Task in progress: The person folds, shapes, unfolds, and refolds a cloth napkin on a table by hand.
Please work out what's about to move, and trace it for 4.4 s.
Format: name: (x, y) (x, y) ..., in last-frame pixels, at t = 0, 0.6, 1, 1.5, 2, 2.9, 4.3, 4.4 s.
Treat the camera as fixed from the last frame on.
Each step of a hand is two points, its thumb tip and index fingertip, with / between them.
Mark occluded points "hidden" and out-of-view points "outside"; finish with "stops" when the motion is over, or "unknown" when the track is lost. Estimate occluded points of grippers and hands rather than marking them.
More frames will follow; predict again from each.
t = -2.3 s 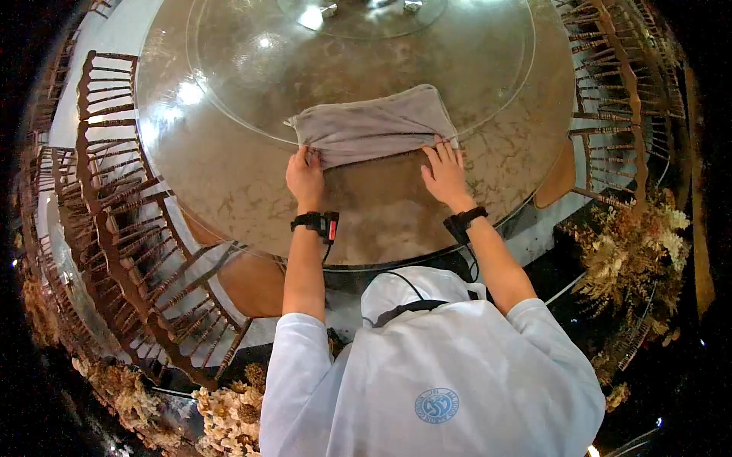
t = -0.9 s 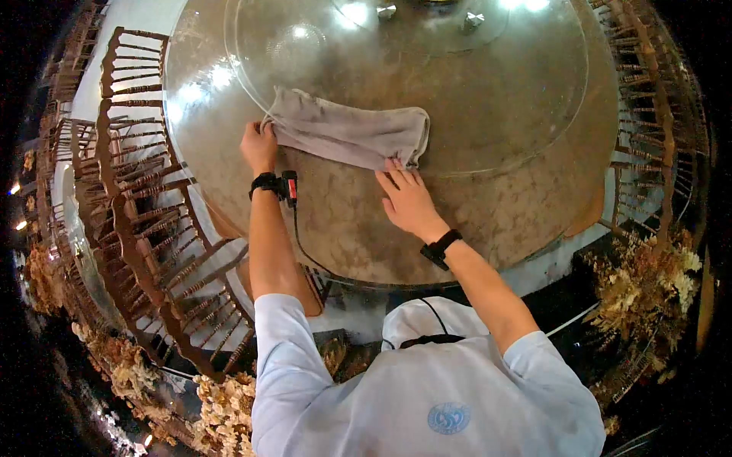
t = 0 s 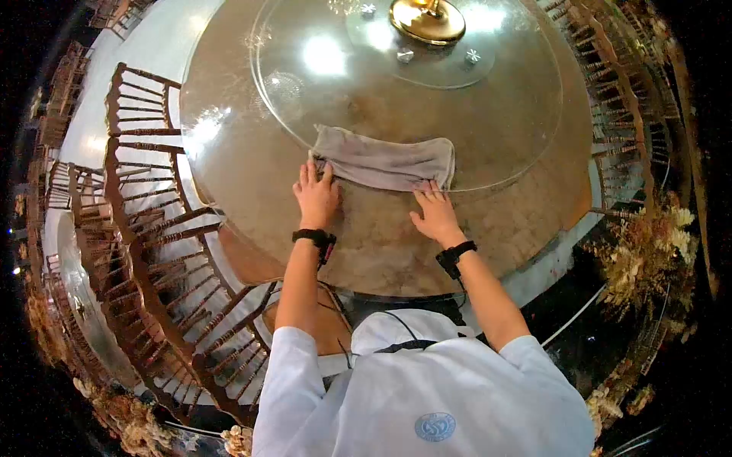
pale mauve cloth napkin: (384, 161) (345, 169) (342, 170) (369, 196) (448, 222) (462, 234) (515, 263) (535, 259)
left hand: (334, 183)/(326, 164) (276, 185)/(279, 177) (282, 191)/(282, 186) (325, 234)/(325, 229) (409, 256)/(410, 253) (430, 280)/(427, 275) (470, 307)/(465, 303) (491, 302)/(487, 298)
right hand: (413, 213)/(416, 187) (374, 230)/(378, 201) (381, 214)/(379, 203) (427, 234)/(423, 222) (498, 250)/(498, 239) (515, 233)/(511, 224) (550, 219)/(548, 217) (565, 204)/(563, 201)

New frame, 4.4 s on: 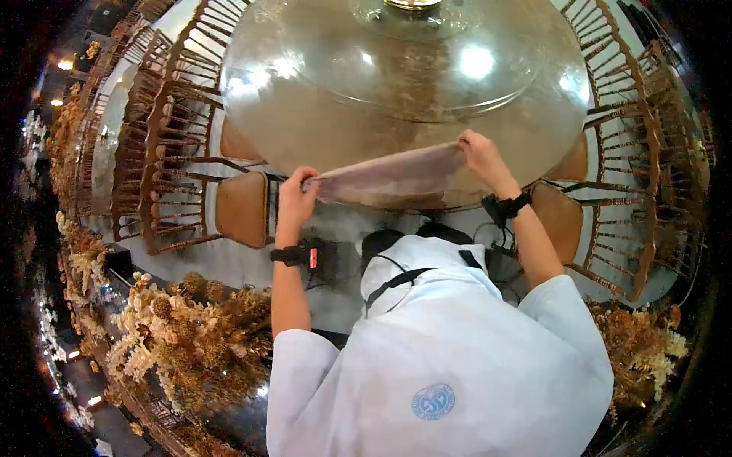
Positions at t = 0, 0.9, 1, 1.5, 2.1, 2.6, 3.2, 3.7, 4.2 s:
pale mauve cloth napkin: (391, 175) (440, 149) (442, 133) (433, 168) (427, 172) (428, 170) (429, 169) (425, 153) (425, 147)
left hand: (316, 181)/(314, 174) (369, 138)/(362, 137) (365, 134)/(359, 132) (376, 220)/(371, 215) (379, 187)/(377, 179) (375, 174)/(372, 170) (423, 187)/(399, 166) (418, 167)/(395, 145) (418, 168)/(397, 141)
right hand: (465, 146)/(462, 142) (507, 115)/(505, 113) (513, 106)/(511, 104) (501, 181)/(498, 175) (467, 147)/(466, 140) (473, 138)/(475, 139) (451, 172)/(459, 147) (445, 156)/(451, 131) (445, 156)/(452, 131)

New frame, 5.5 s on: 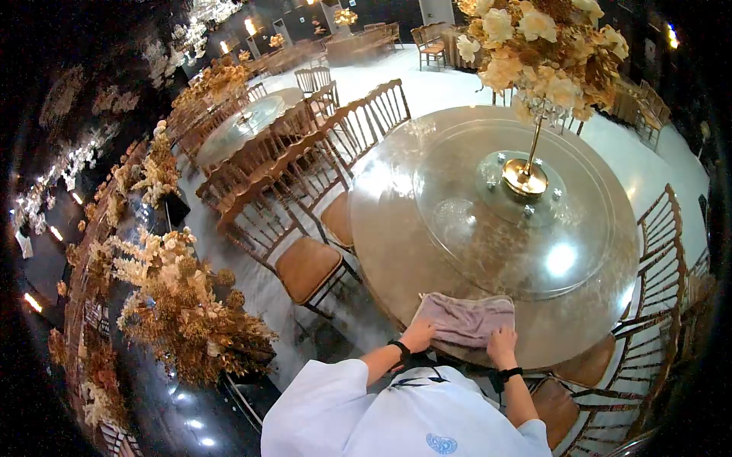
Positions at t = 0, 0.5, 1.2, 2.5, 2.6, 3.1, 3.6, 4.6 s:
left hand: (428, 339)/(434, 329) (427, 336)/(428, 334) (421, 347)/(423, 343) (423, 344)/(423, 344) (422, 345)/(423, 344) (422, 346)/(423, 345) (422, 348)/(423, 345) (423, 342)/(424, 335)
right hand: (488, 343)/(493, 330) (493, 344)/(496, 340) (488, 350)/(493, 349) (488, 347)/(491, 348) (488, 348)/(491, 348) (490, 347)/(491, 346) (494, 346)/(493, 345) (491, 343)/(496, 342)

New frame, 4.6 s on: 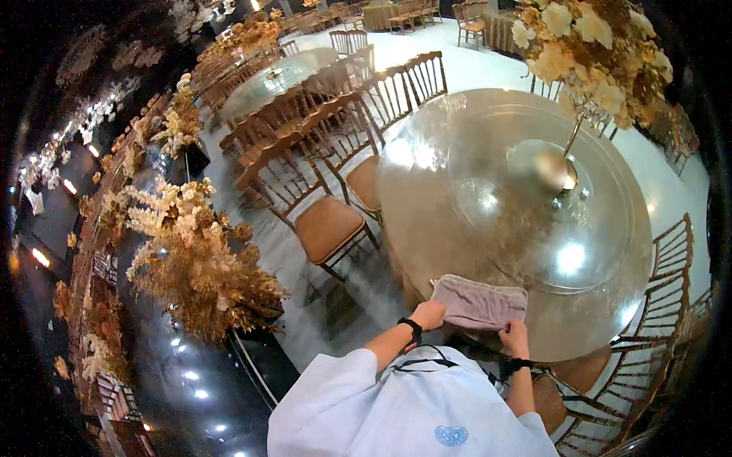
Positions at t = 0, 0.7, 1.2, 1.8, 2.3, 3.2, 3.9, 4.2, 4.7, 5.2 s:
pale mauve cloth napkin: (480, 304) (434, 328) (462, 384) (502, 424) (517, 445) outside outside outside outside outside
left hand: (438, 318)/(440, 311) (412, 313)/(414, 307) (453, 392)/(462, 375) (480, 435)/(497, 429) (510, 446)/(517, 439) outside outside outside outside outside
right hand: (504, 329)/(508, 329) (461, 319)/(463, 318) (465, 386)/(476, 377) (498, 425)/(498, 423) outside/(524, 456) outside outside outside outside outside

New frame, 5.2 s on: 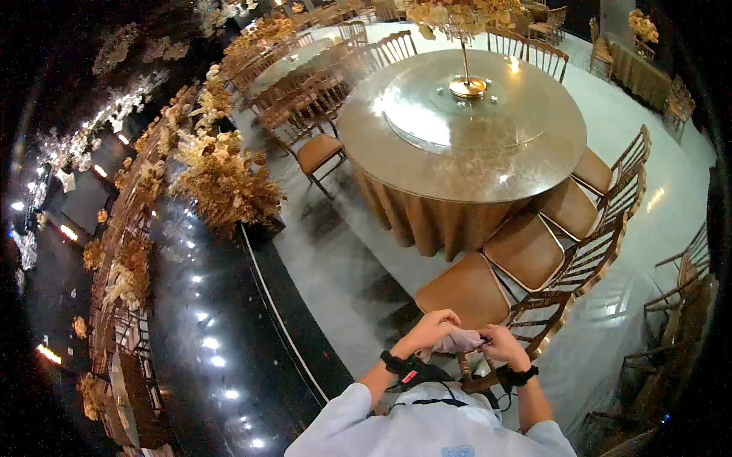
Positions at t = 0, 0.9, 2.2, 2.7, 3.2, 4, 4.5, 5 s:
pale mauve cloth napkin: (460, 340) (474, 348) (647, 311) (660, 284) (667, 227) (680, 197) (687, 206) (677, 160)
left hand: (451, 326)/(456, 323) (456, 346)/(460, 338) (646, 327)/(647, 313) (661, 282)/(661, 274) (670, 226)/(667, 225) (682, 186)/(679, 186) (692, 181)/(690, 181) (678, 142)/(675, 141)
right hand: (484, 347)/(478, 337) (486, 355)/(489, 343) (644, 313)/(650, 294) (661, 290)/(664, 277) (666, 239)/(667, 226) (681, 198)/(679, 192) (686, 225)/(685, 224) (677, 176)/(677, 176)

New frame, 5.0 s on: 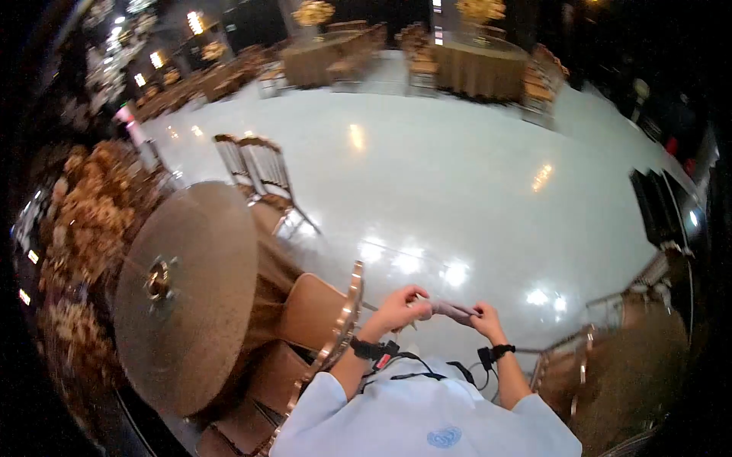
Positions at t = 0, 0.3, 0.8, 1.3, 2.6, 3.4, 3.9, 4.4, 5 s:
pale mauve cloth napkin: (451, 312) (426, 299) (453, 276) (459, 252) (348, 193) (320, 204) (259, 220) (240, 252) (238, 255)
left hand: (427, 309)/(425, 301) (400, 294)/(396, 286) (431, 274)/(429, 272) (454, 249)/(452, 246) (338, 207)/(332, 209) (313, 231)/(309, 234) (233, 255)/(229, 258) (267, 273)/(268, 280) (247, 260)/(241, 268)
right hand: (471, 315)/(473, 312) (463, 284)/(462, 282) (463, 270)/(462, 271) (453, 241)/(452, 242) (350, 178)/(347, 179) (327, 175)/(323, 179) (255, 180)/(251, 181) (256, 227)/(245, 231) (249, 234)/(237, 240)

